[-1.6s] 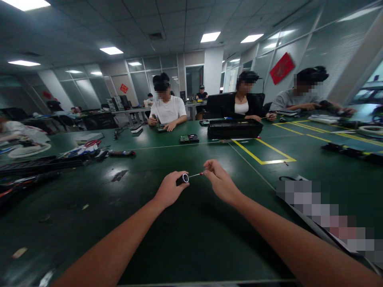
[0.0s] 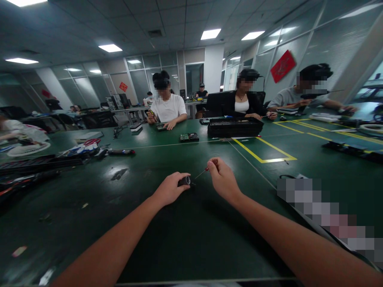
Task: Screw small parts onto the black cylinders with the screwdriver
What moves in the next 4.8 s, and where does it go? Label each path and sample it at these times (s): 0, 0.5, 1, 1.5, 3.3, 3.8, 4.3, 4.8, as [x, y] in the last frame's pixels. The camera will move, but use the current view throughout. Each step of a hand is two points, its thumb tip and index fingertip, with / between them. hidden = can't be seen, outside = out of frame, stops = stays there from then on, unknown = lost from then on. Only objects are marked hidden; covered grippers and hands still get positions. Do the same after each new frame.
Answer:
black cylinder with silver rim: [185, 181] [181, 179] [176, 175] [171, 172] hidden hidden hidden hidden
black cylinder with silver rim: hidden hidden hidden hidden hidden hidden [91, 172] [169, 170]
small round dark cap: [193, 185] [193, 185] [185, 178] [176, 170] hidden hidden hidden hidden
left hand: [189, 187]/[191, 176] [189, 183]/[187, 174] [195, 193]/[196, 187] [178, 173]/[180, 169] unknown
right hand: [209, 162]/[208, 167] [212, 160]/[210, 164] [212, 159]/[209, 164] [212, 160]/[209, 165] [209, 161]/[207, 166] [207, 161]/[205, 165] [205, 166]/[201, 162] [206, 164]/[204, 167]

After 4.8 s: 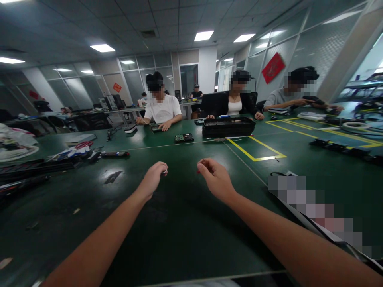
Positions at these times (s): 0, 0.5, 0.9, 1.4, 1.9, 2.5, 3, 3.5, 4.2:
small red-handled screwdriver: [199, 164] [191, 170] [191, 170] [192, 174] [190, 175] [193, 177] [192, 175] [193, 176] [195, 171]
black cylinder with silver rim: [163, 171] [174, 178] [174, 178] [175, 179] [174, 180] [175, 180] stops
left hand: [165, 170]/[167, 171] [178, 183]/[180, 174] [179, 183]/[181, 173] [179, 184]/[181, 174] [178, 184]/[181, 174] [179, 185]/[182, 175] [181, 187]/[183, 177] [180, 186]/[182, 176] [181, 184]/[183, 173]
right hand: [199, 164]/[197, 167] [198, 166]/[196, 164] [197, 167]/[196, 165] [196, 166]/[204, 181] [194, 170]/[192, 172] [197, 166]/[192, 169] [198, 168]/[194, 166] [198, 168]/[196, 167] [203, 159]/[200, 166]

